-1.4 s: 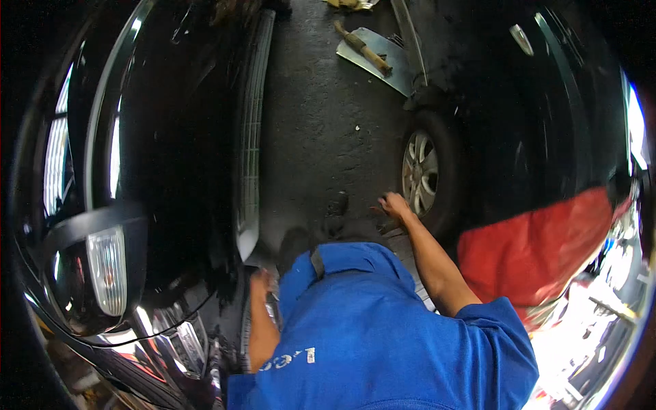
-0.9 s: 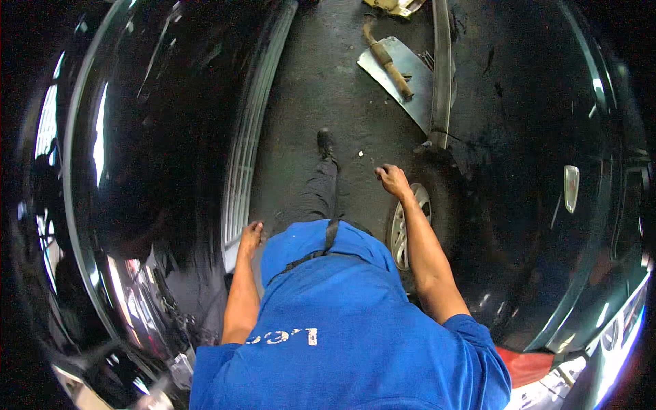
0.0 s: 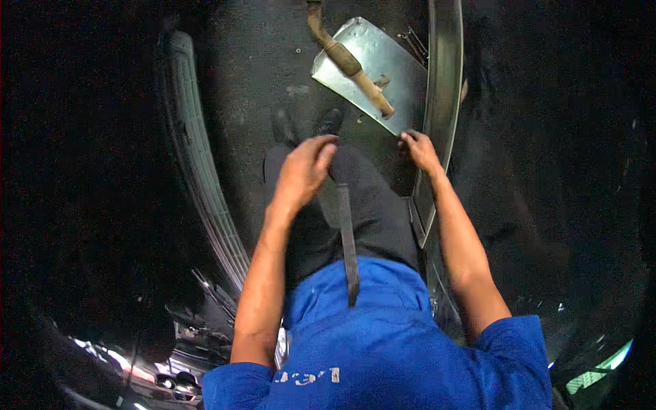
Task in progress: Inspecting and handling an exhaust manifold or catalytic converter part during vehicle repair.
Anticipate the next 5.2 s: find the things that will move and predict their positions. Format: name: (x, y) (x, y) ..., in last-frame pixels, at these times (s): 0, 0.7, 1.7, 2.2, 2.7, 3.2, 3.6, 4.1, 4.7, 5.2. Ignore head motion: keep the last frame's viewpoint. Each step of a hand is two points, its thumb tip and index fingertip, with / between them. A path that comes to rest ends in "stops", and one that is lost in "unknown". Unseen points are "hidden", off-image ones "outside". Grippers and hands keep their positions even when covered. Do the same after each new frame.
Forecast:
long screwdriver with orange handle: hidden hidden hidden hidden (453, 99) (418, 53) (362, 54) (379, 52) (506, 54) (497, 229)
left hand: (333, 147)/(333, 138) (360, 74)/(362, 72) (317, 35)/(315, 36) (296, 41)/(302, 34) (301, 46)/(303, 38) (320, 45)/(325, 36) (337, 37)/(346, 20) (365, 26)/(364, 15) unknown
right hand: (404, 133)/(404, 136) (374, 78)/(376, 83) (448, 75)/(453, 78) (456, 79)/(467, 71) (451, 80)/(456, 75) (416, 58)/(419, 57) (365, 58)/(363, 54) (384, 68)/(376, 66) (508, 77)/(449, 79) (493, 221)/(457, 200)

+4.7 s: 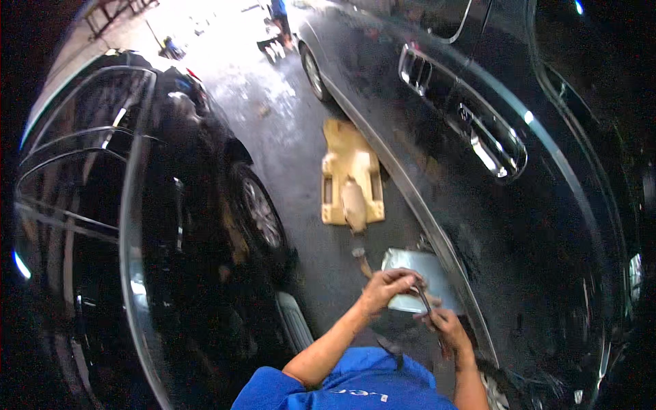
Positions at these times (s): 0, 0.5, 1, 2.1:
long screwdriver with orange handle: (429, 312) (471, 351) (489, 368) outside
left hand: (414, 284)/(420, 281) (478, 313)/(479, 315) (516, 352)/(510, 349) outside
right hand: (434, 316)/(425, 321) (470, 349)/(456, 351) (473, 373)/(468, 371) outside

